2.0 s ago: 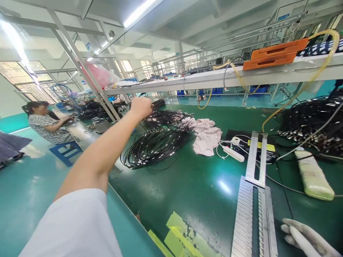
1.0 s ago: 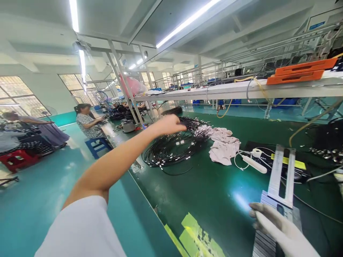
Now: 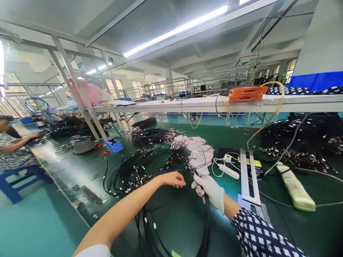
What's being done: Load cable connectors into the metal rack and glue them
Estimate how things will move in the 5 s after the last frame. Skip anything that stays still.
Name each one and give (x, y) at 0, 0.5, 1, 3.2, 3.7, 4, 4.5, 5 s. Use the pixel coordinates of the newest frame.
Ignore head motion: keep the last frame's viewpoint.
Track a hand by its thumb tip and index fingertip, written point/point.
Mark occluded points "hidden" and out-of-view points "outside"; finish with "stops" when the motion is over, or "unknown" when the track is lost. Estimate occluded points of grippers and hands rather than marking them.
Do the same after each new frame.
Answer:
bundle of black cables with metal connectors: (205, 239) (206, 240) outside outside outside outside (170, 234) (175, 184)
left hand: (185, 187)/(184, 188) (188, 184)/(183, 188) (182, 189)/(174, 197) (175, 222)/(192, 216) (97, 209)/(96, 236) (135, 180)/(132, 200) (230, 208)/(224, 198) (220, 210)/(213, 206)
right hand: (190, 178)/(194, 182) (188, 175)/(190, 180) (198, 177)/(200, 182) unknown

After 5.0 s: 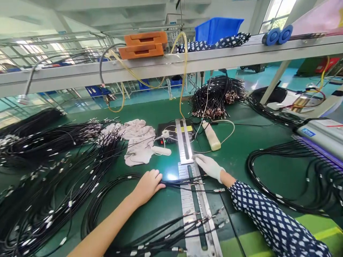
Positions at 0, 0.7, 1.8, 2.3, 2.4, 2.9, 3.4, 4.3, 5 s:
bundle of black cables with metal connectors: (102, 194) (96, 206) (105, 202) (106, 203) (102, 206) (91, 218) (97, 212) (110, 201) (108, 204)
left hand: (165, 184)/(160, 183) (170, 197)/(171, 198) (176, 179)/(182, 180) (172, 185)/(180, 182) (172, 185)/(181, 182) (160, 195)/(163, 197) (165, 189)/(169, 192) (175, 185)/(182, 184) (173, 189)/(181, 185)
right hand: (196, 157)/(193, 157) (203, 167)/(199, 164) (200, 171)/(196, 169) (200, 171)/(196, 170) (199, 171)/(196, 170) (198, 213)/(189, 214) (203, 173)/(199, 176) (201, 175)/(198, 178) (201, 175)/(197, 178)

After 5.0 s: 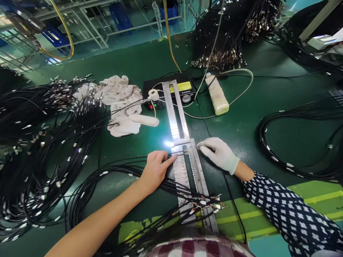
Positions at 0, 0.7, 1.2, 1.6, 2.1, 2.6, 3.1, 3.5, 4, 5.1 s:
bundle of black cables with metal connectors: (87, 187) (71, 210) (75, 202) (75, 202) (79, 196) (80, 196) (81, 194) (74, 204) (72, 207) (81, 197)
left hand: (168, 161)/(178, 156) (153, 178)/(155, 181) (166, 167)/(171, 162) (180, 165)/(183, 164) (168, 159)/(170, 157) (169, 162)/(172, 160) (167, 164)/(175, 160) (165, 169)/(172, 162) (161, 171)/(167, 168) (171, 169)/(178, 162)
right hand: (202, 146)/(197, 148) (202, 147)/(198, 148) (202, 147)/(197, 148) (201, 147)/(197, 148) (201, 147)/(197, 148) (201, 147)/(197, 148) (201, 147)/(197, 148) (203, 150)/(198, 151) (203, 154)/(200, 154) (203, 153)/(198, 153)

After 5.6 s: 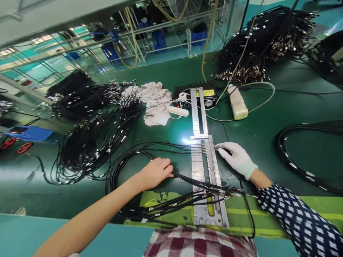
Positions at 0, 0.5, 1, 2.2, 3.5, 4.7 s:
bundle of black cables with metal connectors: (118, 168) (118, 175) (123, 164) (128, 158) (125, 161) (124, 161)
left hand: (172, 173)/(167, 172) (141, 167)/(137, 169) (190, 172)/(191, 168) (187, 158)/(193, 157) (204, 173)/(204, 173) (187, 166)/(191, 163)

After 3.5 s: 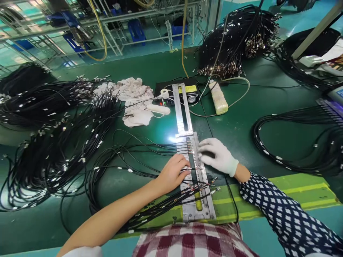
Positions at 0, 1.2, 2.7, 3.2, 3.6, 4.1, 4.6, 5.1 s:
bundle of black cables with metal connectors: (99, 170) (99, 170) (105, 163) (100, 170) (100, 169) (102, 166) stops
left hand: (190, 170)/(190, 169) (174, 164)/(178, 160) (169, 159)/(180, 157) (177, 173)/(178, 168) (175, 170)/(175, 171) (185, 160)/(187, 162) (178, 161)/(181, 159) (173, 163)/(182, 160)
right hand: (199, 157)/(199, 153) (199, 150)/(197, 150) stops

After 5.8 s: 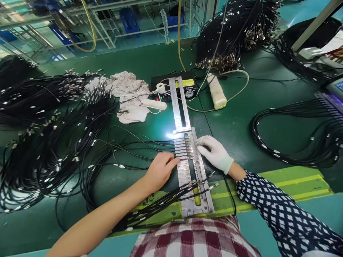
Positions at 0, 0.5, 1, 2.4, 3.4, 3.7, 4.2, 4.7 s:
bundle of black cables with metal connectors: (94, 170) (96, 167) (94, 168) (98, 165) (89, 181) (97, 169) (88, 183) (98, 155)
left hand: (172, 162)/(179, 161) (178, 162)/(183, 160) (170, 166)/(179, 159) (176, 165)/(183, 162) (194, 219)/(197, 186) (193, 202)/(197, 171) (161, 197)/(158, 172) (136, 174)/(132, 170)
right hand: (199, 146)/(196, 148) (199, 146)/(196, 148) (199, 146)/(196, 148) (199, 146)/(196, 148) (193, 141)/(192, 138) (196, 131)/(195, 130) (205, 131)/(200, 128) (204, 132)/(201, 130)

